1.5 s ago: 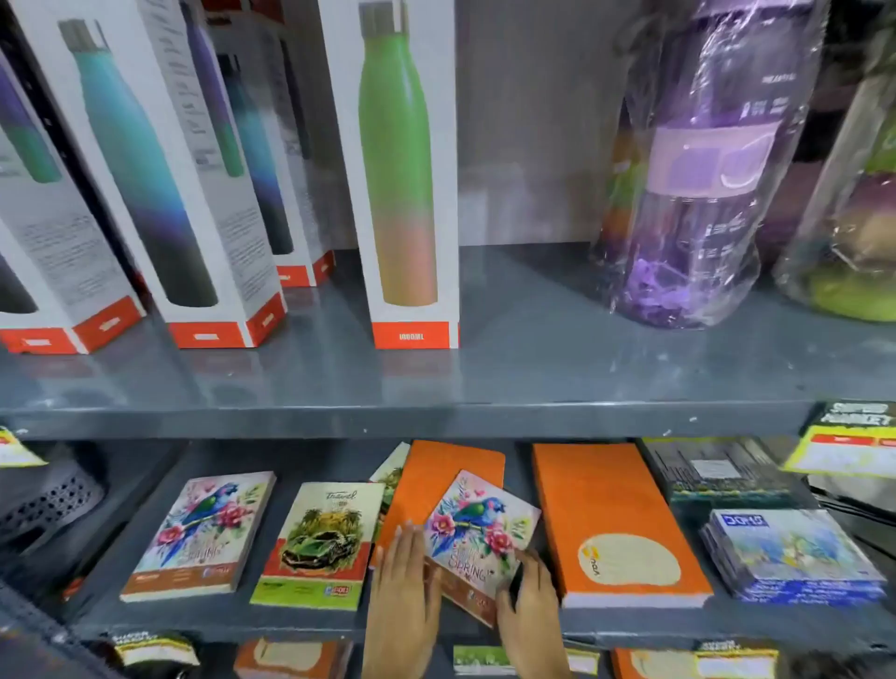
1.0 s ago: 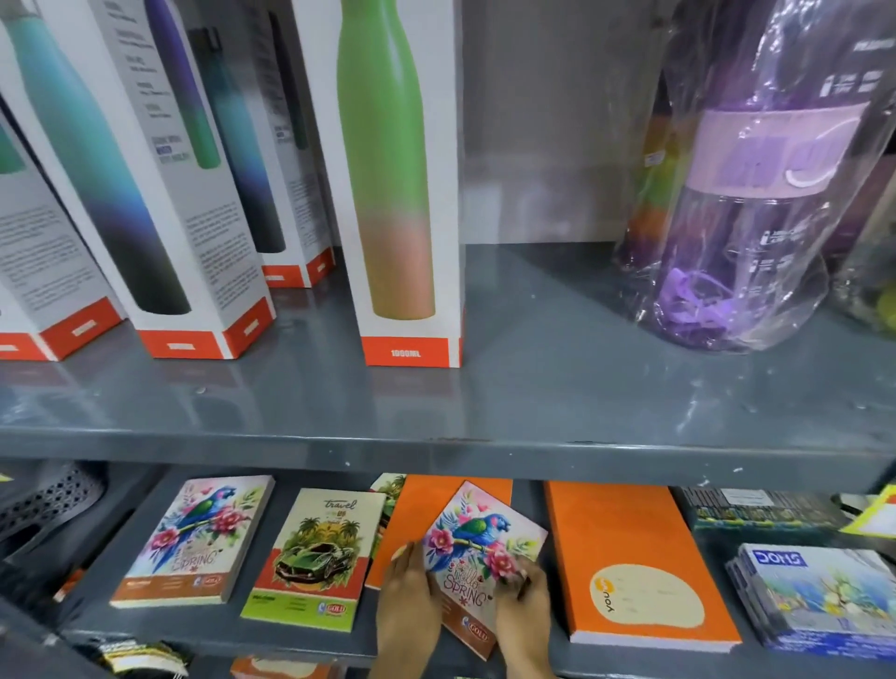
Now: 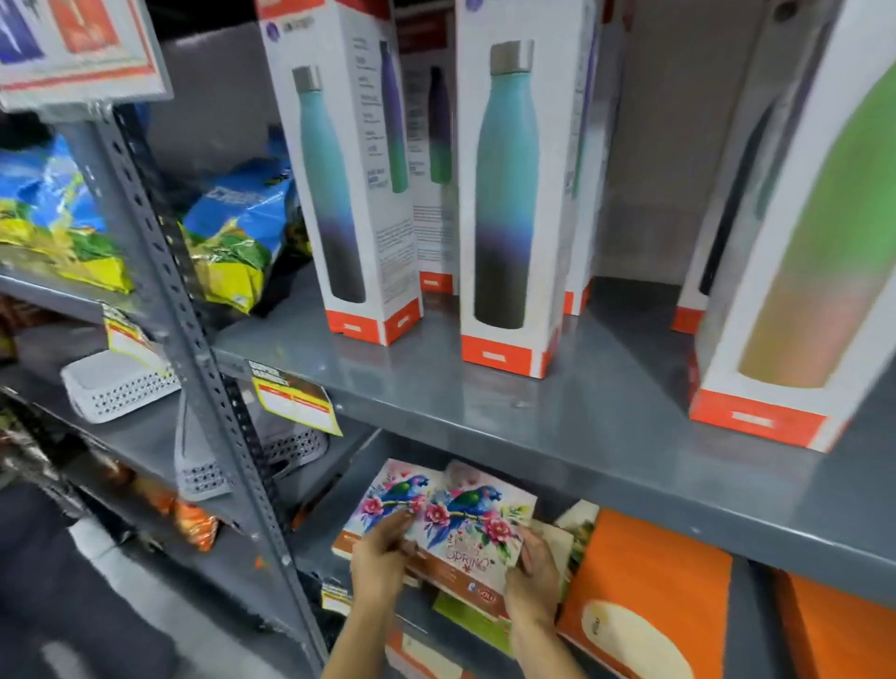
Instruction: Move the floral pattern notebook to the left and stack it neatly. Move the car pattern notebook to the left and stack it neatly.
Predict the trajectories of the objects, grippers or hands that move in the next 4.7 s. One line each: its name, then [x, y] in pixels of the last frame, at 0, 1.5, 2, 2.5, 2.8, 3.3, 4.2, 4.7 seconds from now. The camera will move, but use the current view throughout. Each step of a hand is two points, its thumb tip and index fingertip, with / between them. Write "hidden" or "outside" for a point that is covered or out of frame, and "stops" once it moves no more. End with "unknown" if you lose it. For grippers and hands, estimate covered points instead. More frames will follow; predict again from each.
floral bird pattern notebook: [470, 535] [398, 512] [396, 512] [396, 512] [396, 512] hidden hidden hidden
green car pattern notebook: [518, 595] [518, 595] [503, 570] [506, 577] [507, 563] [398, 514] stops
left hand: [388, 563]/[398, 528] [350, 515]/[349, 512] [473, 560]/[482, 539] [473, 561]/[481, 538] [464, 539]/[489, 533] [366, 495]/[375, 486] [362, 488]/[371, 486] [544, 561]/[566, 545]
right hand: [508, 576]/[500, 525] [434, 532]/[425, 504] [529, 578]/[530, 539] [544, 587]/[550, 551] [548, 577]/[556, 537] [440, 524]/[441, 490] [433, 517]/[433, 485] [590, 569]/[595, 551]

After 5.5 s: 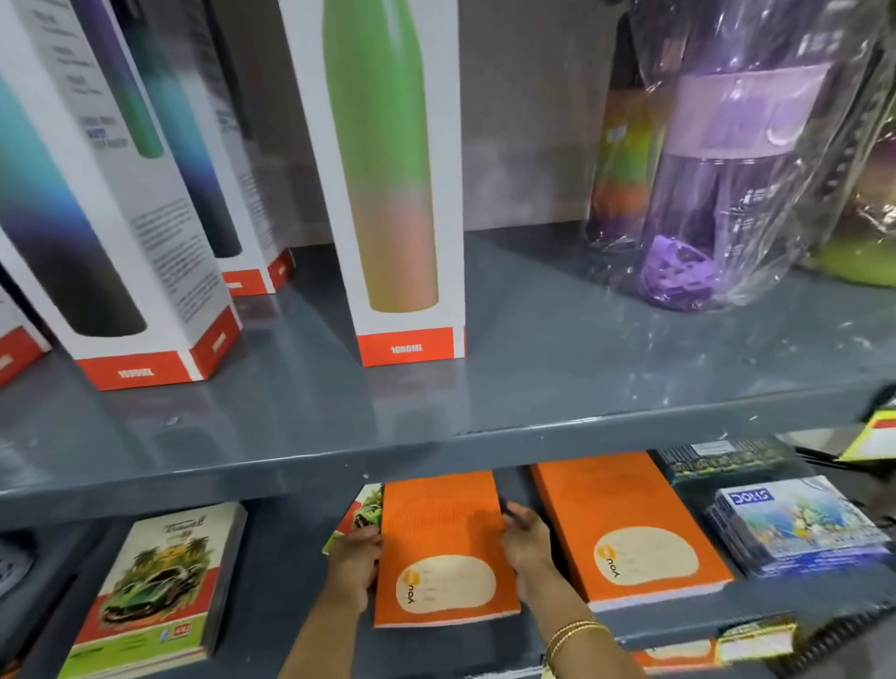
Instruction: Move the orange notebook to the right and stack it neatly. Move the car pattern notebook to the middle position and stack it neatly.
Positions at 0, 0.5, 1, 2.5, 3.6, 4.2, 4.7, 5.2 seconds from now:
green car pattern notebook: [360, 515] [360, 515] [360, 515] [360, 515] [391, 534] [257, 534] [166, 587] [173, 584]
orange notebook: [444, 546] [474, 520] [606, 508] [622, 514] [506, 483] stops
left hand: [381, 555]/[386, 534] [414, 522]/[416, 497] [548, 525]/[543, 500] [555, 519]/[549, 508] [347, 531]/[355, 546] unknown
right hand: [509, 533]/[499, 512] [544, 500]/[529, 466] [686, 504]/[657, 477] [675, 497]/[679, 477] [424, 548]/[438, 517] [294, 546]/[305, 513] [187, 598]/[199, 555] [198, 585]/[202, 549]

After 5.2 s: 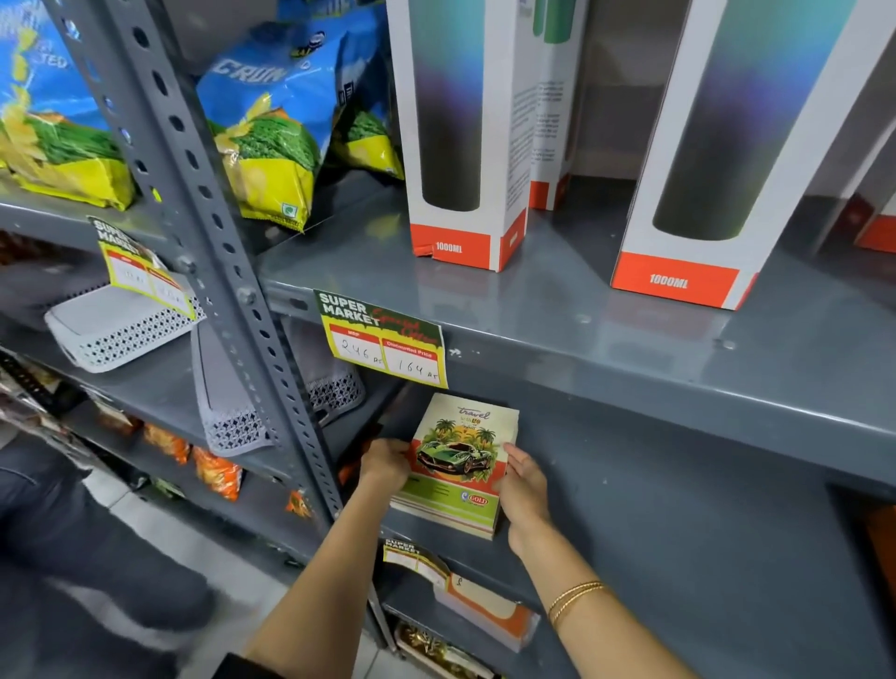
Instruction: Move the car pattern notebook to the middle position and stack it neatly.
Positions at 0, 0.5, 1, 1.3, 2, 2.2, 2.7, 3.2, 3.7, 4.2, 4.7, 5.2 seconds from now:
green car pattern notebook: [456, 461] [457, 460] [456, 460] [456, 459] [456, 461] [455, 461] [457, 461] [456, 459] [459, 457] [475, 462] [606, 489] [681, 523]
left hand: [403, 454]/[410, 450] [408, 460]/[407, 453] [401, 460]/[409, 458] [421, 519]/[413, 476] [408, 510]/[404, 479] [401, 513]/[403, 479] [398, 513]/[400, 478] [408, 516]/[403, 480] [419, 432]/[428, 452] [437, 440]/[456, 465] [586, 468]/[582, 473] [652, 503]/[633, 495]
right hand: [502, 477]/[503, 447] [496, 482]/[495, 465] [486, 532]/[483, 491] [473, 540]/[484, 490] [477, 532]/[497, 485] [473, 537]/[493, 486] [474, 533]/[503, 479] [476, 533]/[504, 478] [456, 513]/[480, 477] [472, 523]/[496, 485] [616, 539]/[636, 520] [719, 562]/[723, 554]

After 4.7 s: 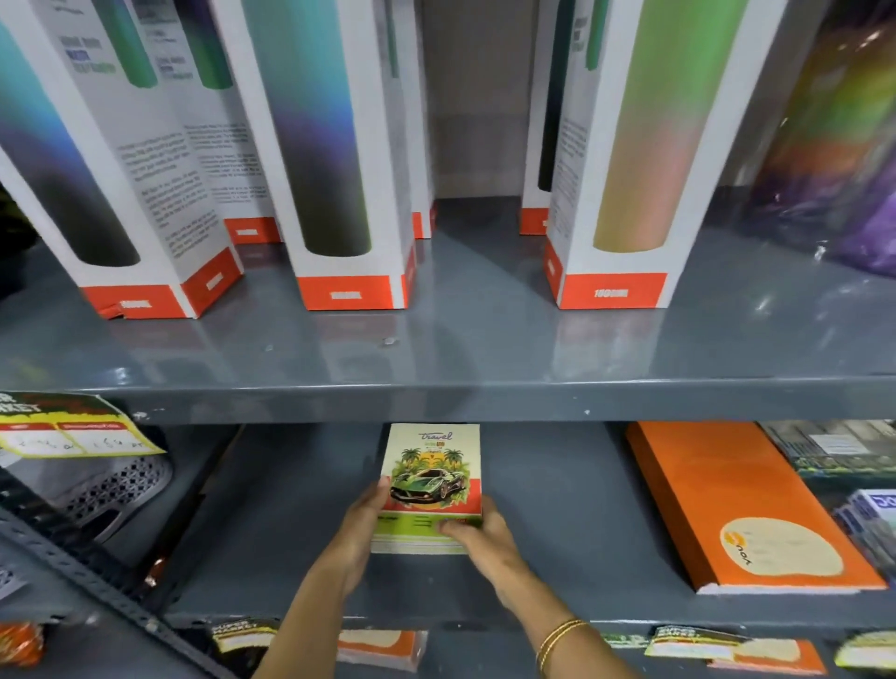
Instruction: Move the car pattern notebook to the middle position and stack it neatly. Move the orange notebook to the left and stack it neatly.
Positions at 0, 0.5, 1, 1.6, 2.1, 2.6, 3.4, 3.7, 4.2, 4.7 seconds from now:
green car pattern notebook: [428, 483] [492, 489] [494, 490] [488, 491] stops
orange notebook: [749, 501] [749, 501] [749, 501] [749, 501] [740, 503] [706, 498] [699, 499] [675, 499] [606, 496] [599, 491]
left hand: [396, 472]/[406, 477] [459, 483]/[453, 480] [460, 481]/[460, 482] [457, 484]/[460, 493] [676, 475]/[649, 452] [709, 483]/[660, 455] [691, 466]/[678, 479] [664, 455]/[633, 473] [586, 454]/[563, 457] [578, 452]/[556, 456]
right hand: [435, 528]/[454, 502] [513, 513]/[525, 503] [548, 481]/[533, 493] [546, 481]/[523, 499] [697, 429]/[672, 434] [818, 480]/[803, 471] [808, 487]/[787, 482] [781, 488]/[757, 488] [696, 474]/[674, 478] [678, 466]/[663, 468]

